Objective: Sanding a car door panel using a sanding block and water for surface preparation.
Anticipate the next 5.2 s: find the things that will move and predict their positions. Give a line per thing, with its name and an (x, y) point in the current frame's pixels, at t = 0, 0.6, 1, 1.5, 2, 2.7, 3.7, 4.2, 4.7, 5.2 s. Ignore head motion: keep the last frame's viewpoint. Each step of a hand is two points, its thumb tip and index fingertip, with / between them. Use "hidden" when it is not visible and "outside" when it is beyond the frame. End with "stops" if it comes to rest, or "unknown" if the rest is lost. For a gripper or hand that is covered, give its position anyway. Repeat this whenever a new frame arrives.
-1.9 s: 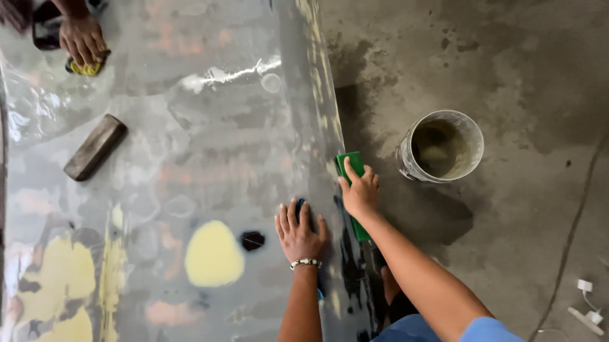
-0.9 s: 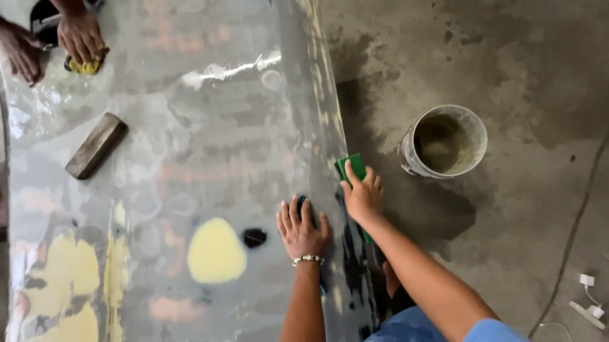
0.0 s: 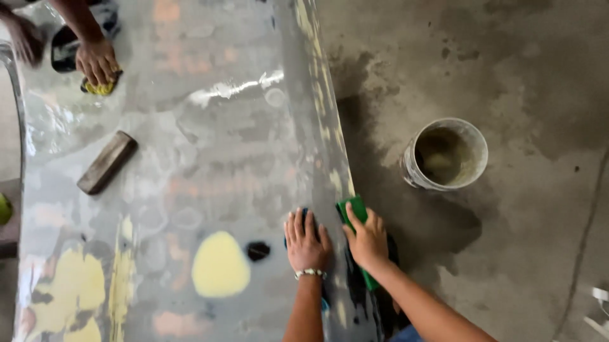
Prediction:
green sanding block: (361, 242) (364, 211) (362, 206) (364, 242) (417, 197) (403, 154) (426, 189) (389, 248) (394, 234) (391, 216)
blue rag: (305, 224) (316, 241) (341, 197) (341, 231) (401, 182) hidden (407, 149) (335, 221) (344, 201) (348, 194)
left hand: (322, 226)/(310, 211) (316, 231)/(310, 227) (333, 181)/(331, 192) (345, 227)/(330, 225) (410, 180)/(396, 173) (407, 144)/(397, 139) (402, 156)/(395, 128) (335, 232)/(320, 215) (351, 217)/(341, 190) (359, 200)/(342, 180)
right hand: (345, 221)/(345, 197) (346, 200)/(350, 177) (346, 201)/(351, 177) (358, 235)/(355, 212) (414, 172)/(426, 168) (412, 128)/(429, 121) (422, 155)/(417, 154) (367, 243)/(368, 213) (377, 212)/(383, 190) (375, 197)/(379, 175)

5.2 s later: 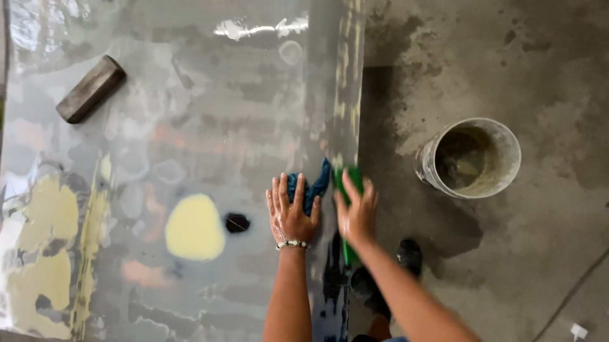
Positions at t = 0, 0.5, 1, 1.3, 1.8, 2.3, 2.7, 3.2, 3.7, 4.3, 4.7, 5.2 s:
green sanding block: (350, 215) (354, 193) (345, 229) (345, 198) (325, 227) (325, 227) (325, 227) (325, 227) (325, 227) (330, 229) (351, 198) (355, 180)
blue rag: (305, 189) (303, 183) (299, 186) (300, 183) (290, 190) (290, 189) (289, 189) (289, 189) (290, 189) (293, 190) (288, 189) (285, 185)
left hand: (316, 197)/(301, 173) (316, 195)/(298, 170) (313, 194)/(295, 170) (304, 194)/(294, 169) (309, 193)/(288, 169) (310, 193)/(288, 168) (309, 192)/(287, 168) (309, 192)/(287, 168) (310, 193)/(288, 169) (297, 190)/(281, 170) (298, 187)/(277, 170) (304, 183)/(275, 168)
right hand: (336, 194)/(345, 171) (340, 175)/(350, 152) (331, 209)/(339, 183) (328, 176)/(340, 154) (346, 183)/(344, 162) (342, 194)/(334, 168) (341, 196)/(333, 173) (347, 200)/(335, 172) (345, 205)/(334, 176) (319, 228)/(327, 200) (337, 187)/(351, 159) (335, 172)/(349, 146)

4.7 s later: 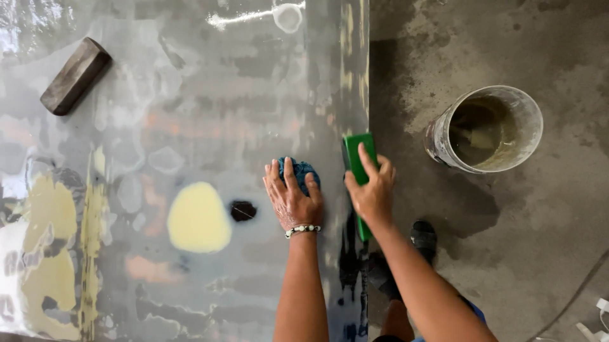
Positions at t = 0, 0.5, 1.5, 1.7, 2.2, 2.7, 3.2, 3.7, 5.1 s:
green sanding block: (362, 186) (366, 167) (359, 205) (360, 196) (364, 213) (365, 187) (369, 165) (352, 229) (360, 207)
left hand: (308, 175)/(286, 157) (314, 171)/(283, 155) (324, 178)/(285, 157) stops
right hand: (347, 175)/(362, 145) (346, 158)/(360, 132) (342, 187)/(353, 157) (344, 176)/(358, 146) (345, 198)/(355, 169) (347, 173)/(358, 141) (351, 149)/(367, 122) (329, 205)/(354, 183) (345, 180)/(355, 157)

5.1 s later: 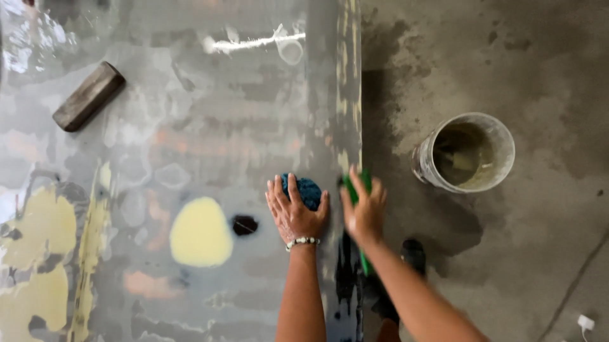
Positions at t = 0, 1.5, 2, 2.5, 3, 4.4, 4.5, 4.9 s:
green sanding block: (360, 221) (366, 219) (366, 199) (366, 220) (369, 224) (370, 219) (370, 209) (370, 212)
right hand: (344, 195)/(353, 173) (347, 188)/(355, 167) (348, 177)/(357, 155) (346, 193)/(354, 170) (344, 221)/(359, 191) (343, 220)/(353, 190) (342, 206)/(354, 176) (342, 210)/(353, 179)

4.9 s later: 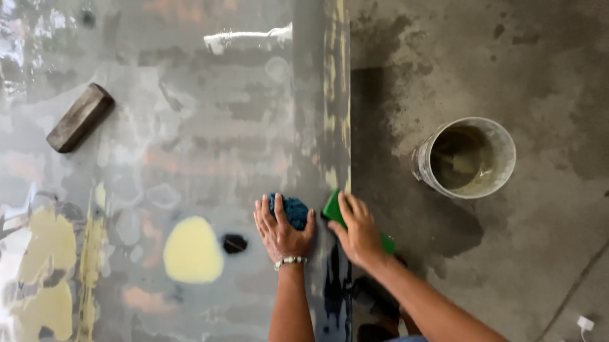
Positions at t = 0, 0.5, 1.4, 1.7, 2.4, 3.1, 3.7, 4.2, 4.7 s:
green sanding block: (358, 226) (360, 233) (359, 239) (359, 241) (354, 221) (355, 220) (350, 222) (350, 233) (350, 238)
right hand: (330, 223)/(343, 192) (332, 231)/(342, 199) (331, 237)/(341, 206) (332, 241)/(341, 209) (327, 215)/(340, 186) (328, 216)/(341, 185) (326, 216)/(338, 187) (326, 232)/(340, 199) (324, 232)/(337, 201)

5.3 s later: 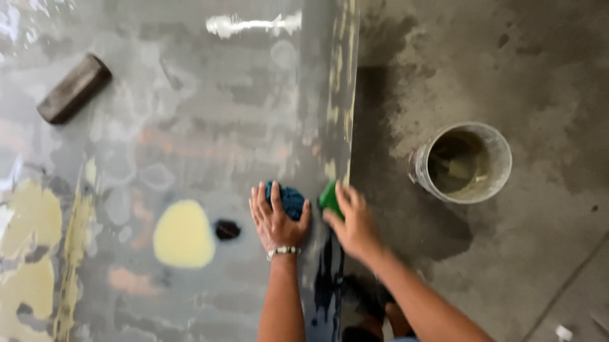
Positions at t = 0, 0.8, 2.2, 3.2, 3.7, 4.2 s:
green sanding block: (348, 222) (348, 229) (328, 258) (340, 239) stops
blue rag: (285, 201) (289, 201) (298, 204) (300, 195) stops
left hand: (307, 202)/(276, 183) (309, 201)/(278, 181) (328, 219)/(293, 183) (328, 210)/(300, 177) stops
right hand: (325, 214)/(339, 184) (324, 217)/(340, 187) (326, 224)/(343, 205) (346, 196)/(332, 173) (349, 202)/(330, 180) (350, 211)/(331, 188)

